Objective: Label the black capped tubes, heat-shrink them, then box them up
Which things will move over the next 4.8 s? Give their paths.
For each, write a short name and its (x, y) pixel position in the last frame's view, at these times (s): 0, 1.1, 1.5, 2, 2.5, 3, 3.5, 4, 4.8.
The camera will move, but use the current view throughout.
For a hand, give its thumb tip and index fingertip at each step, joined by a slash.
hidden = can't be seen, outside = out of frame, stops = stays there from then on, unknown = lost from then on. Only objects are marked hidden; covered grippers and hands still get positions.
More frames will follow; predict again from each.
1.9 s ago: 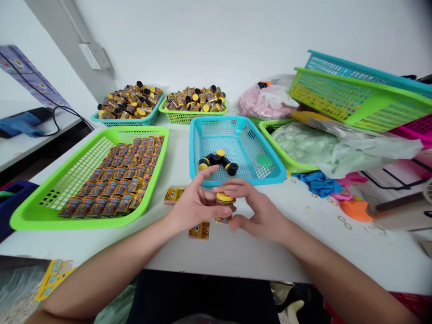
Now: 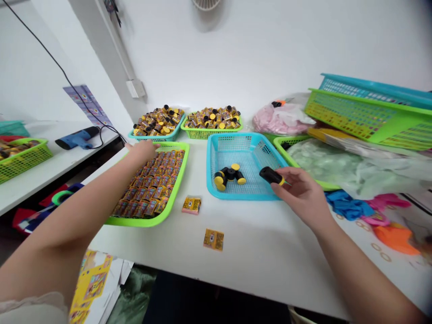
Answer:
black tube with yellow cap: (271, 176) (257, 197) (246, 213) (243, 210) (246, 211) (245, 213) (246, 215) (235, 219) (225, 219)
yellow printed label sleeve: (214, 239) (235, 206) (227, 209) (226, 208) (225, 207) (224, 212) (224, 212) (226, 218) (183, 198)
left hand: (166, 146)/(158, 147) (244, 206)/(240, 201) (228, 198)/(222, 211) (227, 200)/(224, 211) (225, 201)/(225, 211) (226, 203)/(224, 215) (240, 230)/(227, 197) (240, 228)/(239, 199) (242, 232)/(237, 199)
right hand: (272, 185)/(278, 173) (262, 203)/(262, 190) (251, 222)/(252, 207) (246, 215)/(246, 203) (252, 215)/(248, 205) (250, 219)/(247, 206) (250, 221)/(247, 209) (238, 226)/(233, 210) (229, 235)/(224, 215)

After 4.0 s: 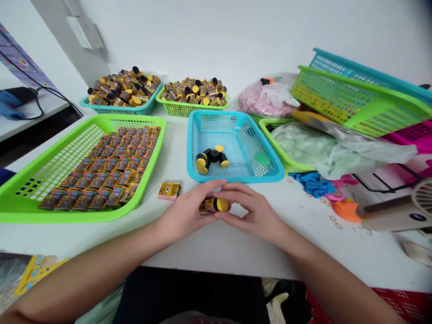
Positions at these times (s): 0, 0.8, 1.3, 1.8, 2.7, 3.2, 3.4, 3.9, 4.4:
black tube with yellow cap: (217, 205) (207, 206) (125, 165) hidden hidden hidden hidden hidden hidden
yellow printed label sleeve: (208, 205) (155, 184) (121, 170) hidden hidden hidden hidden hidden hidden
black tube with yellow cap: hidden hidden hidden hidden (221, 159) (253, 166) (251, 167) (252, 171) (249, 182)
yellow printed label sleeve: hidden hidden hidden hidden hidden hidden hidden (213, 211) (227, 191)
left hand: (223, 214)/(223, 183) (225, 218)/(221, 183) (135, 166)/(134, 157) (128, 122)/(117, 127) (165, 200)/(175, 193) (161, 208)/(172, 203) (161, 206)/(173, 201) (207, 211)/(211, 204) (225, 185)/(230, 177)
right hand: (220, 212)/(216, 195) (211, 223)/(206, 202) (226, 201)/(225, 183) (241, 188)/(237, 180) (219, 164)/(217, 150) (248, 173)/(251, 159) (246, 175)/(249, 160) (252, 177)/(253, 161) (262, 177)/(250, 169)

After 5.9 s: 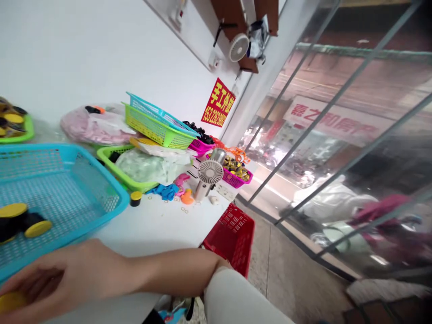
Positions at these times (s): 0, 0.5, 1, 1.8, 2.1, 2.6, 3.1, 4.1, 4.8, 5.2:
black tube with yellow cap: hidden hidden hidden hidden hidden outside outside (15, 270) outside outside

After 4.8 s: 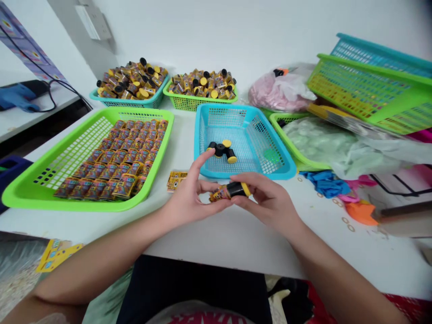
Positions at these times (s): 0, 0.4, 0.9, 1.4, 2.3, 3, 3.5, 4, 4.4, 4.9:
black tube with yellow cap: (238, 189) (230, 193) (224, 191) (214, 202) (161, 213) (92, 187) (117, 186) (114, 186) stops
yellow printed label sleeve: (219, 193) (220, 198) (220, 192) (212, 207) (158, 220) (91, 193) (117, 190) (114, 188) stops
black tube with yellow cap: hidden hidden hidden hidden hidden hidden (228, 156) (230, 157) (248, 163) (254, 180)
left hand: (230, 203)/(213, 151) (232, 210)/(219, 154) (231, 206)/(212, 151) (229, 219)/(211, 168) (176, 222)/(164, 197) (109, 190)/(101, 177) (127, 177)/(130, 168) (130, 180)/(130, 161) (176, 196)/(188, 184) (168, 205)/(187, 190)
right hand: (233, 200)/(229, 180) (236, 202)/(235, 179) (222, 209)/(224, 190) (219, 217)/(220, 197) (166, 232)/(150, 214) (213, 160)/(216, 139) (226, 167)/(228, 151) (228, 164)/(225, 158) (260, 159)/(249, 152) (273, 171)/(254, 169)

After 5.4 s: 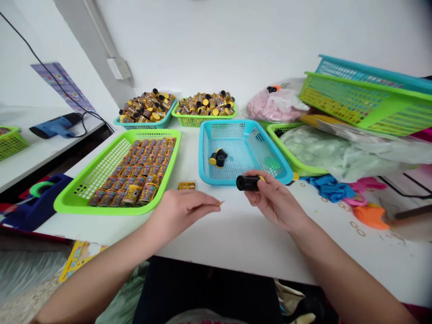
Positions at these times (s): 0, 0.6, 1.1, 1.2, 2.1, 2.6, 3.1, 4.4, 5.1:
black tube with yellow cap: (250, 183) (249, 186) (244, 195) (243, 194) (242, 193) (238, 197) (236, 195) (238, 202) (237, 197)
yellow printed label sleeve: (220, 203) (229, 200) (228, 200) (231, 198) (230, 198) (221, 197) (216, 194) (221, 202) (223, 201)
left hand: (215, 209)/(218, 205) (229, 196)/(225, 208) (226, 197)/(232, 194) (228, 198)/(231, 199) (227, 199)/(233, 201) (234, 209)/(232, 181) (233, 206)/(227, 170) (220, 197)/(218, 181) (228, 206)/(221, 183)
right hand: (258, 181)/(248, 174) (257, 182)/(249, 177) (247, 192)/(242, 187) (242, 196)/(239, 187) (249, 188)/(242, 184) (237, 204)/(237, 191) (236, 203)/(238, 190) (245, 204)/(239, 193) (241, 193)/(234, 190)

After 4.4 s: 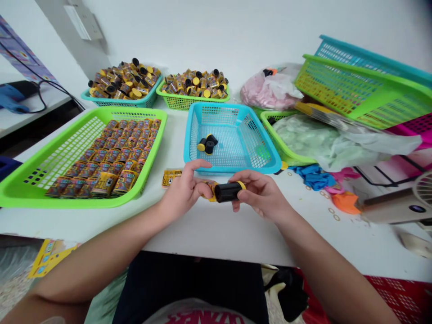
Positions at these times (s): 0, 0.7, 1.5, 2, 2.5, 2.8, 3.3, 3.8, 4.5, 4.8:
black tube with yellow cap: (229, 192) (228, 186) (220, 189) (212, 182) (220, 186) (219, 187) (214, 188) (214, 186) (55, 179) (76, 185)
yellow printed label sleeve: (210, 191) (212, 190) (207, 189) (209, 185) (217, 191) (219, 194) (212, 192) (212, 191) (65, 189) (76, 188)
black tube with yellow cap: hidden hidden hidden hidden hidden hidden hidden hidden (213, 152) (223, 148)
left hand: (209, 186)/(207, 168) (218, 196)/(211, 170) (222, 201)/(212, 161) (226, 194)/(206, 155) (233, 198)/(212, 163) (230, 192)/(211, 164) (229, 195)/(205, 153) (225, 196)/(218, 172) (89, 176)/(82, 179) (87, 168)/(90, 157)
right hand: (237, 194)/(231, 181) (233, 182)/(225, 178) (220, 199)/(221, 182) (214, 207)/(216, 184) (218, 198)/(218, 180) (219, 198)/(223, 179) (216, 200)/(213, 184) (215, 202)/(212, 188) (215, 161)/(208, 158) (219, 146)/(221, 142)

